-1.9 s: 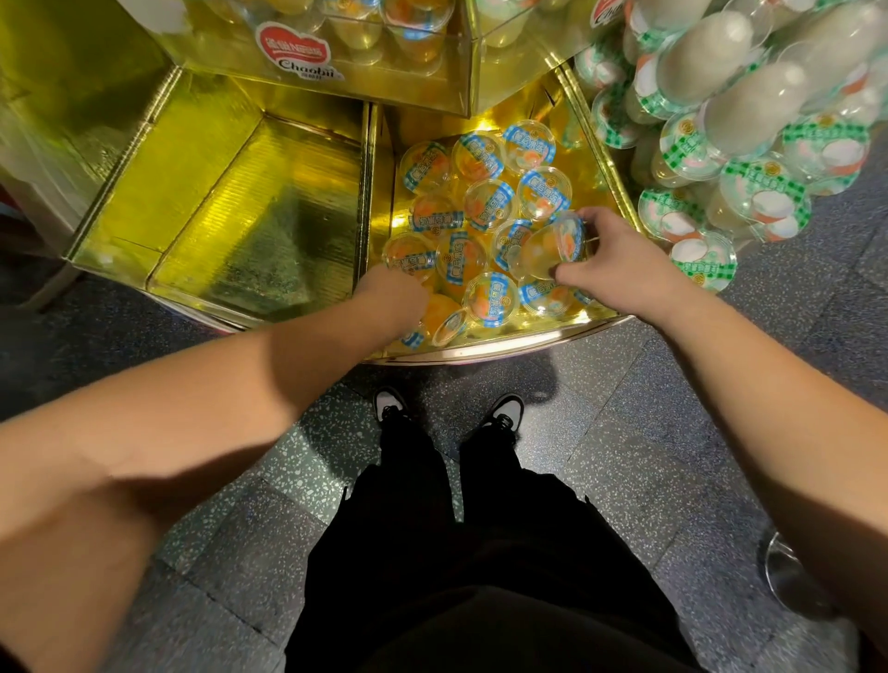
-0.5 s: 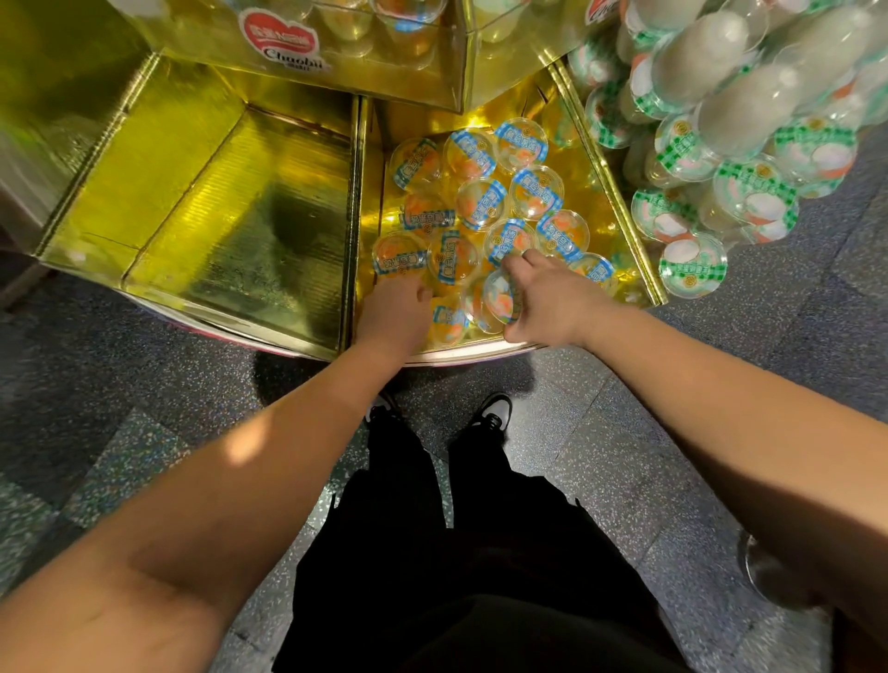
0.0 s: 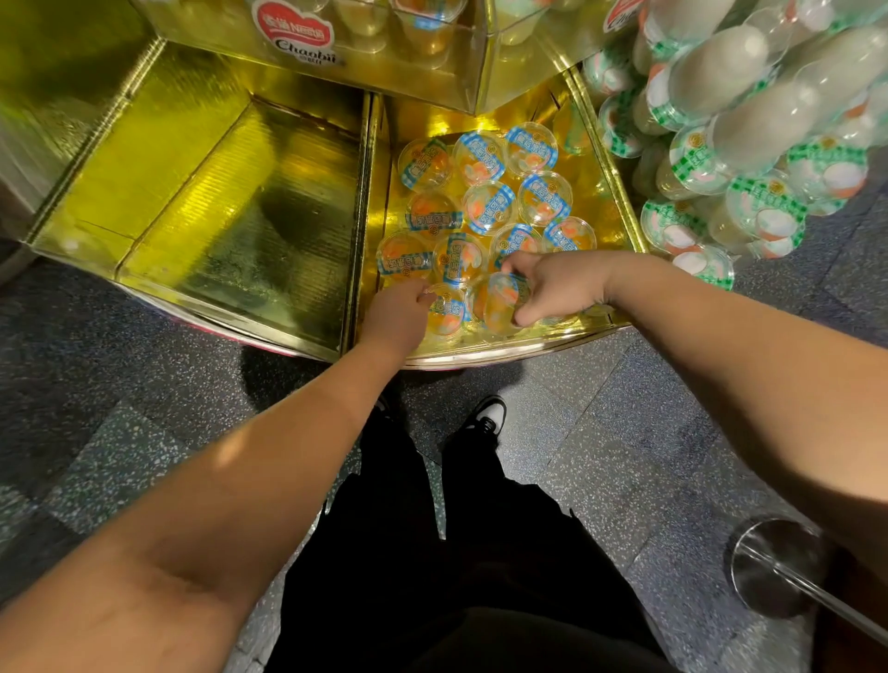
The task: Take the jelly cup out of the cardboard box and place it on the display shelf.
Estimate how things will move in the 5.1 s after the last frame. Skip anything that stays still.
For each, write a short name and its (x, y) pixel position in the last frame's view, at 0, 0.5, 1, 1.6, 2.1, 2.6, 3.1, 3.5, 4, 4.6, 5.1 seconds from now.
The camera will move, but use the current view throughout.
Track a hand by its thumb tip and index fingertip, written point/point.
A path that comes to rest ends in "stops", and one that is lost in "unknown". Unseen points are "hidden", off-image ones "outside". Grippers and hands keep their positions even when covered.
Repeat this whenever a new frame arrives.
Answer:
orange jelly cup with blue label: (569, 239) (569, 239) (569, 239) (550, 184) (534, 129) (538, 126) stops
left hand: (429, 291)/(426, 289) (412, 292)/(420, 270) (464, 326)/(450, 277) (447, 331)/(427, 300) (433, 331)/(420, 319) (424, 325)/(419, 300) (227, 246)/(240, 243) outside outside outside outside
right hand: (516, 324)/(504, 273) (524, 322)/(509, 274) (524, 324)/(510, 275) (540, 213)/(571, 148) (524, 151)/(561, 108) (523, 155)/(549, 137) (431, 124)/(430, 114) outside outside outside outside

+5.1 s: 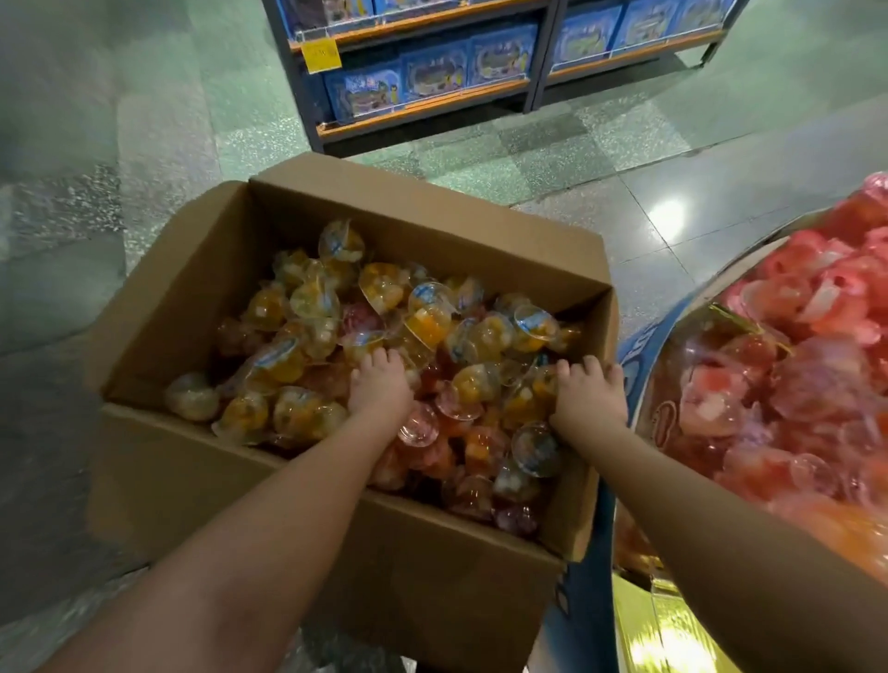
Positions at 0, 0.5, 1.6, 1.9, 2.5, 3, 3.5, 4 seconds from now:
orange jelly cup with blue label: (395, 369) (400, 452) hidden outside outside outside outside outside
orange jelly cup with blue label: (547, 387) (579, 443) hidden hidden outside outside outside outside
left hand: (414, 393)/(389, 349) (432, 476)/(378, 413) unknown
right hand: (557, 398)/(562, 351) (547, 473)/(603, 407) unknown

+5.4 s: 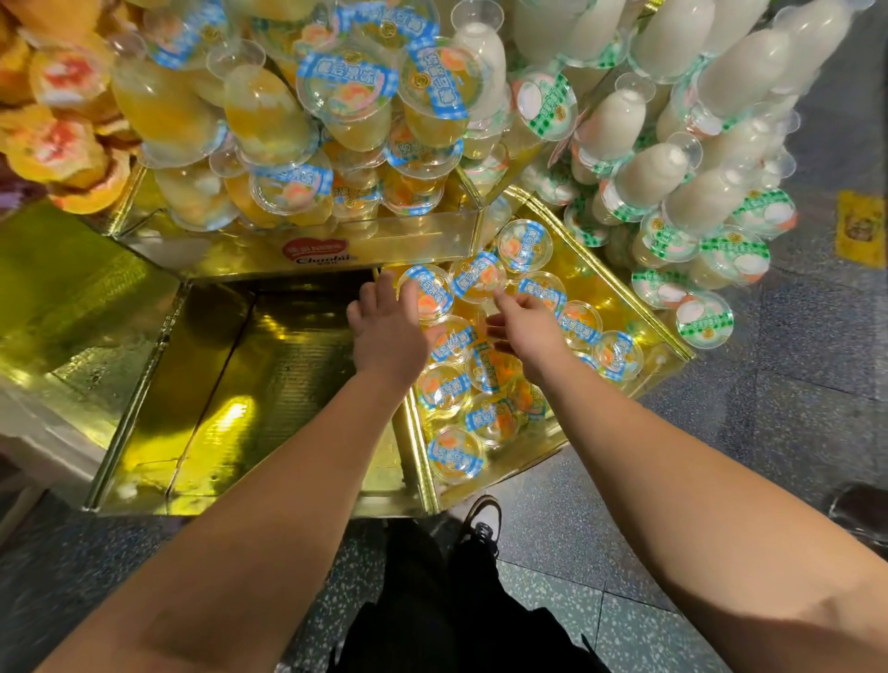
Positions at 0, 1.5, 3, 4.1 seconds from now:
left hand: (444, 325)/(410, 282) outside outside outside
right hand: (495, 290)/(498, 306) outside outside (84, 606)/(127, 490)

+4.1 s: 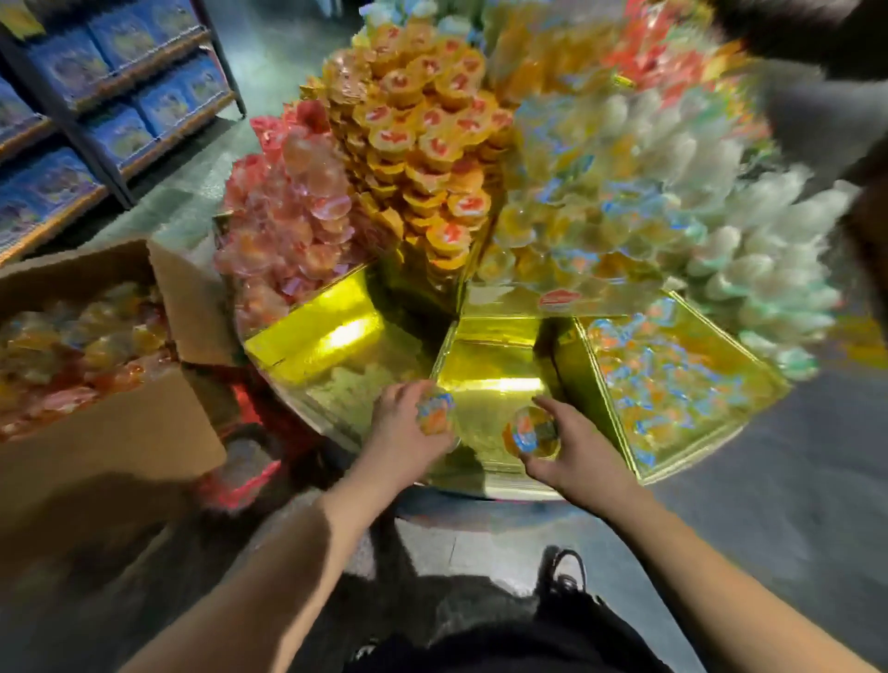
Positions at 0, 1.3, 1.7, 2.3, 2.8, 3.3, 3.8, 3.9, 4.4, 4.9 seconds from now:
orange jelly cup with blue label: (436, 413) (685, 347) (670, 354) stops
orange jelly cup with blue label: (531, 433) (703, 332) (694, 335) (693, 336) (706, 331) hidden hidden hidden hidden hidden
left hand: (451, 435)/(437, 385) (694, 360)/(669, 329) (680, 391)/(658, 355) (677, 390)/(661, 354) (685, 366)/(659, 348) (513, 326)/(470, 329) (54, 533)/(43, 535) (7, 549)/outside outside (28, 340)/outside
right hand: (521, 459)/(532, 399) (702, 350)/(698, 321) (697, 353)/(694, 330) (695, 359)/(697, 335) (715, 336)/(712, 318) (556, 294)/(544, 282) (212, 442)/(211, 430) (175, 449)/(177, 435) (90, 350)/(97, 340) (96, 300)/(108, 276)

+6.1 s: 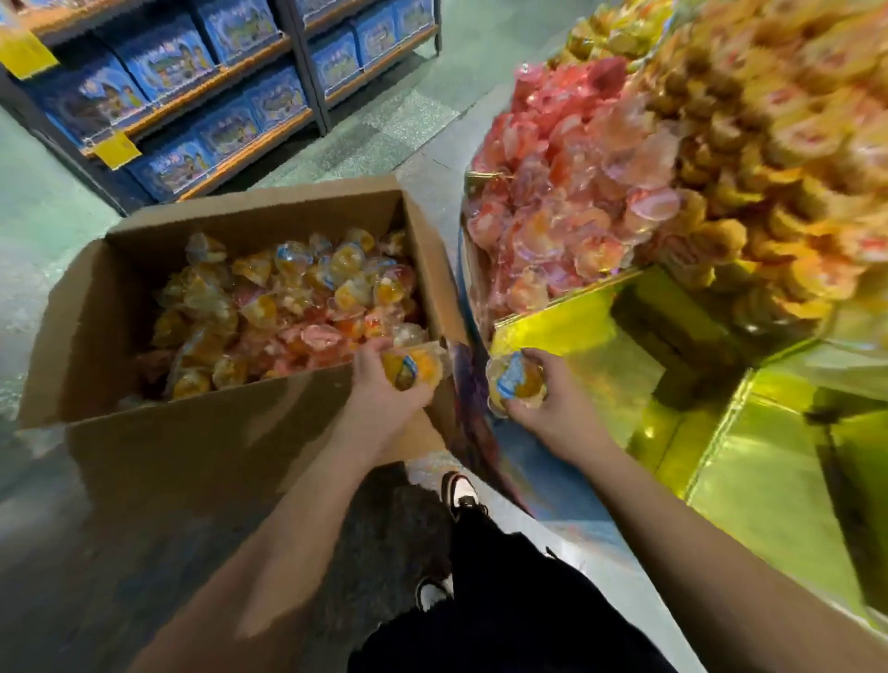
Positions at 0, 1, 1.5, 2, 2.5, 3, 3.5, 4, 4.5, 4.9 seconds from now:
orange jelly cup with blue label: (413, 366) outside outside outside outside outside outside outside stops
orange jelly cup with blue label: (515, 380) outside outside outside outside outside outside outside stops
left hand: (426, 377)/(391, 338) outside outside outside outside outside outside outside (857, 646)/(796, 587) (419, 592)/(395, 571)
right hand: (505, 406)/(523, 356) outside outside outside outside outside outside outside outside (547, 502)/(534, 470)

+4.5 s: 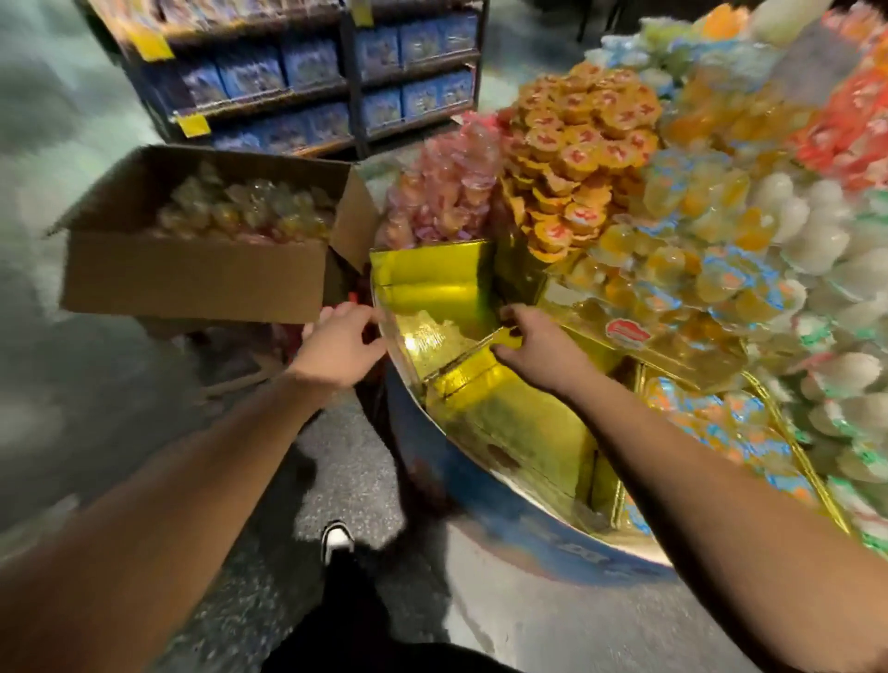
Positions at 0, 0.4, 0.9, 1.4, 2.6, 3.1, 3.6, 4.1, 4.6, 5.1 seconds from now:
orange jelly cup with blue label: hidden hidden (249, 178) (280, 191) (246, 180) (311, 236) (522, 362) (728, 497) (712, 464) (706, 466)
orange jelly cup with blue label: hidden hidden (283, 190) (306, 209) (287, 195) (342, 245) (565, 395) (815, 557) (796, 503) (761, 481)
left hand: (386, 331)/(380, 313) (196, 292)/(192, 288) (211, 212)/(210, 212) (279, 204)/(275, 205) (257, 192)/(256, 189) (315, 265)/(323, 233) (513, 397)/(529, 359) (710, 532)/(709, 483) (715, 492)/(698, 459) (712, 484)/(693, 452)
right hand: (493, 348)/(501, 318) (298, 285)/(304, 274) (291, 220)/(300, 215) (311, 210)/(315, 208) (284, 217)/(293, 195) (331, 273)/(356, 248) (532, 411)/(573, 398) (760, 569)/(804, 550) (753, 511)/(783, 507) (726, 492)/(762, 492)

